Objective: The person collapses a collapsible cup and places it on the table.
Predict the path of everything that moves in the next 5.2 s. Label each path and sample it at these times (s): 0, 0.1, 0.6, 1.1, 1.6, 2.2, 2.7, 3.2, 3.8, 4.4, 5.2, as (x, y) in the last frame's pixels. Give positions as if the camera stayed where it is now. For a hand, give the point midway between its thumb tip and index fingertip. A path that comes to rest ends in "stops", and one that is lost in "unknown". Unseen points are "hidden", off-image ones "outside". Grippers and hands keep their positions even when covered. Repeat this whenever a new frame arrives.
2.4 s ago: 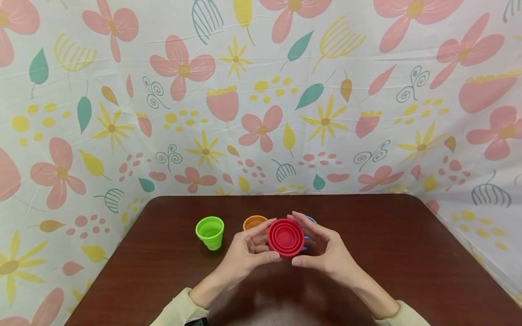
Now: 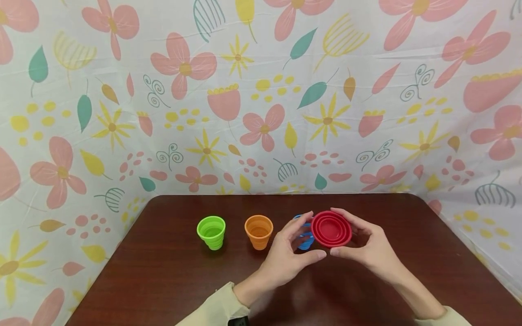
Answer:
red collapsible cup: (331, 229) (334, 229) (344, 231) (359, 232) (365, 235) stops
left hand: (328, 230) (330, 230) (340, 231) (356, 241) (364, 254) (363, 257) (360, 252) (362, 249) (362, 248) (363, 249) (363, 257)
right hand: (340, 228) (344, 229) (358, 229) (369, 230) (370, 233) (366, 234) (366, 235) (367, 236) (367, 237) (367, 235) (356, 228)

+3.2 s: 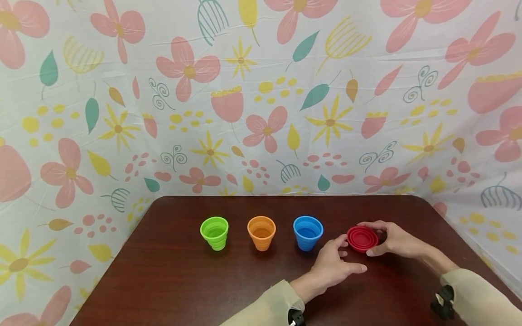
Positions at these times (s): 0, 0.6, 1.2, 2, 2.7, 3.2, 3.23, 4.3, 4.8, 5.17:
left hand: (365, 251) (365, 250) (366, 251) (365, 259) (342, 266) (322, 259) (321, 258) (310, 232) (312, 230) (317, 233)
right hand: (370, 238) (371, 239) (370, 237) (358, 230) (346, 244) (346, 244) (346, 244) (329, 231) (327, 230) (331, 233)

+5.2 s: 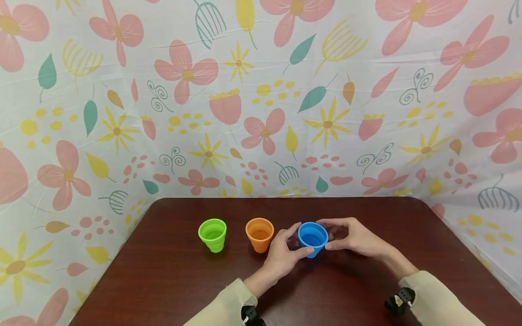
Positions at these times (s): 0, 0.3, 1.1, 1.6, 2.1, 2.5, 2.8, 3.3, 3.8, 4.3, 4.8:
blue collapsible cup: (312, 239) (314, 241) (318, 244) (317, 250) (308, 257) (299, 258) (294, 259) (291, 259) (291, 263) stops
left hand: (315, 235) (316, 236) (320, 239) (319, 246) (311, 252) (303, 253) (296, 252) (292, 252) (292, 251) (291, 249) (291, 244)
right hand: (329, 234) (330, 236) (332, 240) (331, 246) (323, 253) (315, 254) (309, 254) (307, 251) (307, 251) stops

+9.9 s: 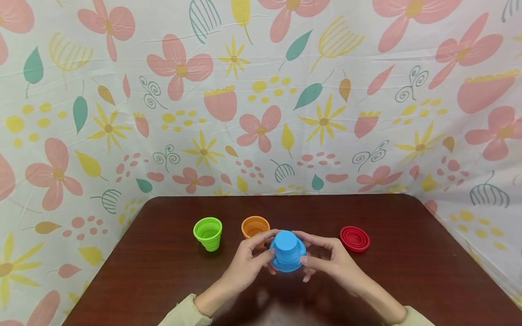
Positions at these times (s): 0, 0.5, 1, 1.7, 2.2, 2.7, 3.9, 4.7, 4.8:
left hand: (289, 242) (293, 246) (295, 248) (296, 246) (296, 245) (296, 245) (293, 249) stops

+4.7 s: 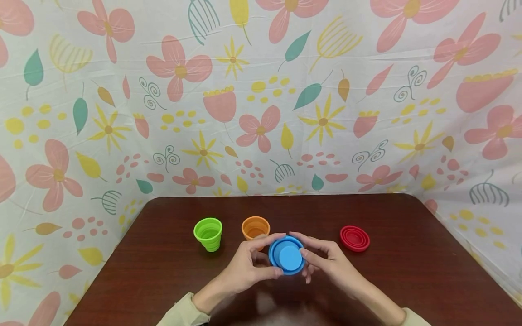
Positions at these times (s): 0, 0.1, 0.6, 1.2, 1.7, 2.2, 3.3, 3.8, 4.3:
left hand: (294, 252) (292, 249) (290, 241) (290, 242) (291, 244) (293, 248) (289, 241) stops

